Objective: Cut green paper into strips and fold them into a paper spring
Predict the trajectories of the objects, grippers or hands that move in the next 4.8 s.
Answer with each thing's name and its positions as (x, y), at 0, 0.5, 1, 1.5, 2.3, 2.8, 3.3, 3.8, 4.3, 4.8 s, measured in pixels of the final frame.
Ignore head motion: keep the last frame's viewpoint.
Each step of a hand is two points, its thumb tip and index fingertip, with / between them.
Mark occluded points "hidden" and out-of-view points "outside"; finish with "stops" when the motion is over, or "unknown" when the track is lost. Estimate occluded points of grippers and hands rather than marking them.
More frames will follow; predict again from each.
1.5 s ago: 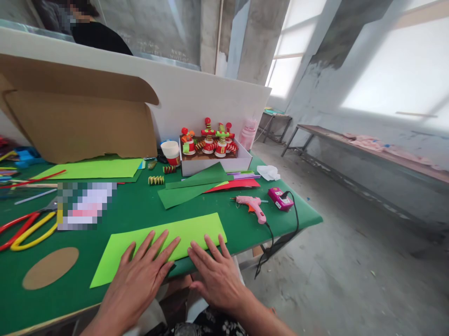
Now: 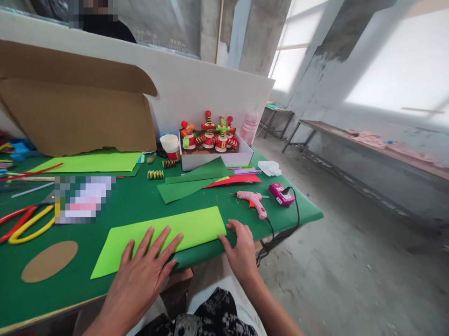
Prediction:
lime green folded paper sheet: (161, 239) (161, 238) (160, 239) (160, 239) (161, 238) (168, 234) (169, 232) (170, 233) (169, 233) (166, 237)
left hand: (173, 258)/(182, 235) (172, 257)/(182, 236) (173, 260)/(186, 242) (195, 268)/(204, 244) (195, 266)/(204, 243) (200, 264)/(203, 237) (188, 268)/(189, 239) (158, 277)/(159, 246) (110, 298)/(113, 261) (100, 312)/(100, 276)
right hand: (223, 233)/(224, 224) (222, 231)/(220, 220) (222, 230)/(219, 221) (222, 229)/(218, 222) (199, 269)/(197, 238) (199, 265)/(199, 235) (202, 261)/(194, 243) (202, 261)/(194, 242) (201, 260)/(195, 241) outside/(98, 264)

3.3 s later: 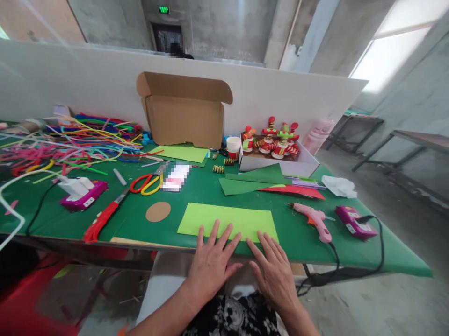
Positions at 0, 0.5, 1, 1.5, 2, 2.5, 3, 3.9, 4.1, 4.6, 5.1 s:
red-handled knife: (106, 216) (106, 216) (106, 216) (106, 216) (106, 216) (106, 216) (106, 216) (106, 216) (111, 210) (105, 215) (142, 232)
left hand: (238, 260)/(242, 234) (214, 255)/(218, 231) (184, 254)/(189, 228) (178, 261)/(184, 235) (180, 258)/(185, 229) (185, 253)/(195, 230) (268, 273)/(258, 234) (153, 244)/(158, 223) (117, 209)/(115, 200) (101, 223)/(105, 207) (125, 240)/(144, 225)
right hand: (251, 259)/(246, 239) (251, 259)/(246, 239) (251, 258)/(247, 238) (161, 273)/(182, 226) (232, 271)/(237, 236) (263, 265)/(264, 238) (267, 260)/(265, 235) (265, 258)/(266, 232) (234, 244)/(234, 217) (207, 212)/(210, 198) unknown

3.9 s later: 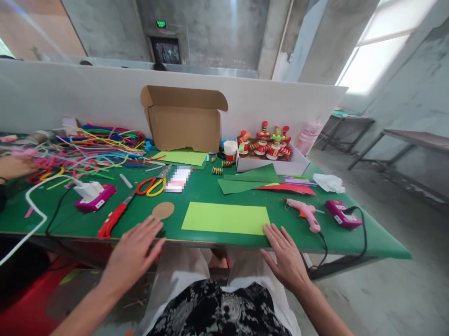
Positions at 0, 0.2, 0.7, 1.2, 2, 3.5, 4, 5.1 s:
red-handled knife: (118, 215) (121, 208) (117, 212) (150, 227) (154, 226) (159, 231) (163, 231) (166, 233)
left hand: (160, 237)/(163, 219) (127, 207)/(124, 199) (113, 219)/(115, 206) (134, 234)/(150, 222) (138, 232)/(153, 220) (146, 237)/(163, 226) (150, 237)/(165, 227) (151, 241)/(166, 229)
right hand: (260, 247)/(261, 223) (232, 235)/(231, 211) (207, 209)/(210, 197) unknown

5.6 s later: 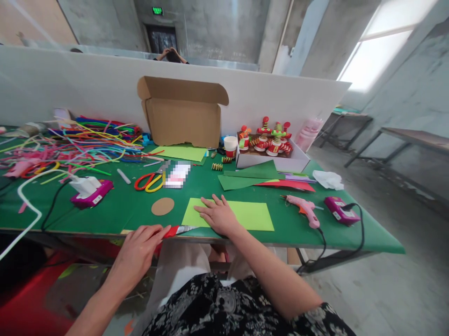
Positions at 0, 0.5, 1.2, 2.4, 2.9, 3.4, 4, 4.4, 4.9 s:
red-handled knife: (169, 231) (175, 230) (179, 231) (189, 232) (199, 232) (204, 233) (211, 232) stops
left hand: (156, 238)/(171, 226) (159, 238)/(175, 227) (166, 239)/(178, 227) (177, 239)/(192, 227) (185, 238)/(198, 227) (189, 239)/(204, 227) (197, 239)/(210, 228) stops
right hand: (199, 214)/(194, 207) (202, 213)/(195, 206) (237, 222)/(228, 214) stops

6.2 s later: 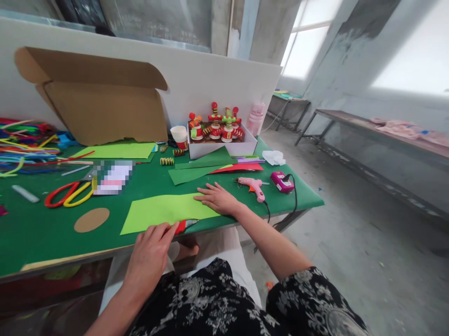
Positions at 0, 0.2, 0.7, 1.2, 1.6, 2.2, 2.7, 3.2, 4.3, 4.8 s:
red-handled knife: (178, 228) (177, 229) (183, 229) (189, 228) (182, 228) (200, 223) (200, 224) (172, 232) outside outside
left hand: (159, 243)/(176, 224) (160, 242)/(177, 224) (163, 241)/(180, 224) (171, 239)/(190, 222) (165, 240)/(181, 224) (183, 235)/(198, 219) (184, 235)/(201, 219) (154, 244)/(168, 226) (143, 201)/(146, 196) (140, 202)/(143, 200)

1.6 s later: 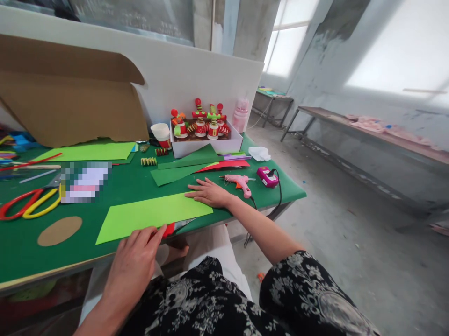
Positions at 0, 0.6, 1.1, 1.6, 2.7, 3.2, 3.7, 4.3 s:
lime green folded paper sheet: (156, 217) (156, 216) (155, 216) (161, 213) (163, 212) stops
red-handled knife: (167, 231) (186, 224) (186, 225) (155, 236) outside stops
left hand: (149, 245)/(166, 226) (169, 237)/(184, 220) (170, 237)/(187, 219) (136, 250)/(151, 230) (123, 205)/(127, 200) (120, 207)/(123, 205) (119, 206)/(125, 206) (119, 207)/(129, 209)
right hand: (193, 199)/(184, 195) (194, 199)/(184, 195) (194, 199)/(184, 196) (194, 199)/(185, 194) (199, 190)/(192, 184) (199, 190)/(193, 183) stops

